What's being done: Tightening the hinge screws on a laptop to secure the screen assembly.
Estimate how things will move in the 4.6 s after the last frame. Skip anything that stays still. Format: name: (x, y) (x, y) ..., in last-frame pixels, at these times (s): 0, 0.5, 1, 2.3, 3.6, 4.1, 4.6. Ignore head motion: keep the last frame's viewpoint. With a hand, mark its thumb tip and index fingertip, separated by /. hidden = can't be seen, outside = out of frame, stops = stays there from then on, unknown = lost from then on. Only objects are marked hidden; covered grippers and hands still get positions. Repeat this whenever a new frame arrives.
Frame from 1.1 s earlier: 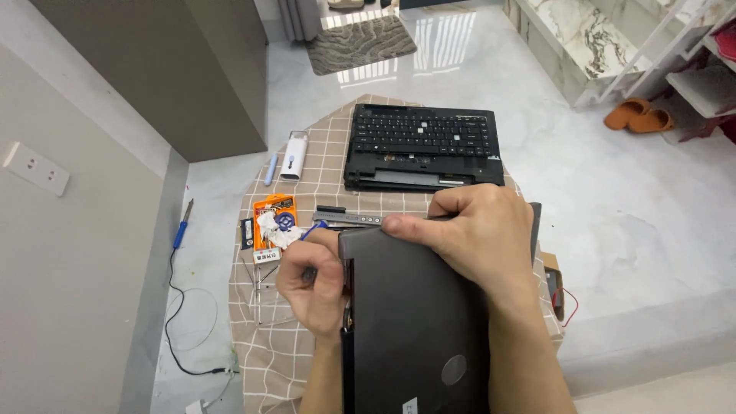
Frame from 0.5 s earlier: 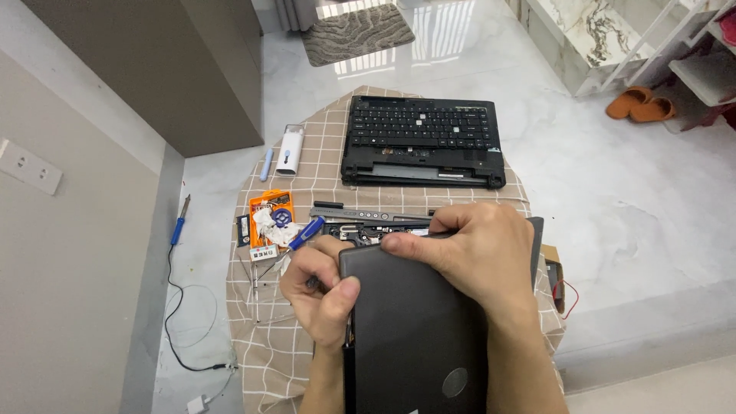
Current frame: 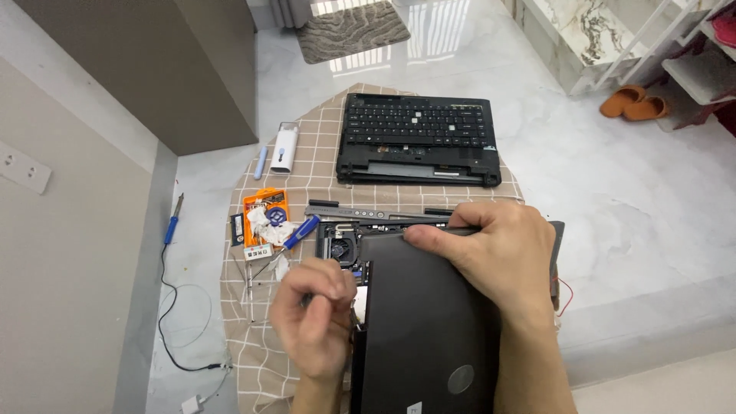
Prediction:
dark gray laptop screen assembly: (432, 325) (433, 325) (441, 320) (451, 327) (453, 338) (440, 355) (432, 364)
blue-handled screwdriver: (293, 239) (293, 239) (293, 239) (200, 252) (359, 233) (343, 247) (318, 251)
left hand: (326, 295)/(336, 298) (342, 284)/(359, 287) (249, 275)/(253, 271) (154, 268)/(207, 223) (338, 202)/(368, 213) (328, 218)/(352, 259) (295, 239)/(326, 278)
right hand: (411, 226)/(466, 252) (412, 227)/(467, 254) (451, 210)/(486, 243) (452, 235)/(495, 257) (447, 247)/(481, 261) (418, 272)/(473, 279) (404, 271)/(465, 279)

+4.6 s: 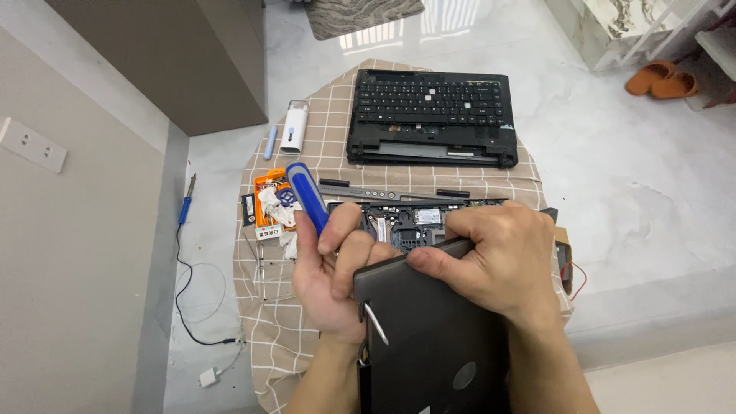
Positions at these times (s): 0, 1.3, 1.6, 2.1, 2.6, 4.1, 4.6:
dark gray laptop screen assembly: (437, 339) (452, 318) (451, 325) (455, 312) (459, 319) (473, 332) (480, 323)
blue-handled screwdriver: (322, 225) (323, 190) stops
small black hinge piece: hidden hidden hidden hidden hidden (394, 286) (292, 268)
left hand: (298, 213)/(329, 252) (401, 328)/(376, 330) (382, 291)/(364, 312) (383, 269)/(368, 295) (371, 290)/(363, 314) (395, 290)/(383, 272) (290, 277)/(293, 268)
right hand: (410, 247)/(474, 256) (447, 229)/(516, 233) (441, 218)/(515, 237) (429, 219)/(499, 238) (437, 214)/(507, 235) (460, 229)/(527, 254) (477, 275)/(537, 250)

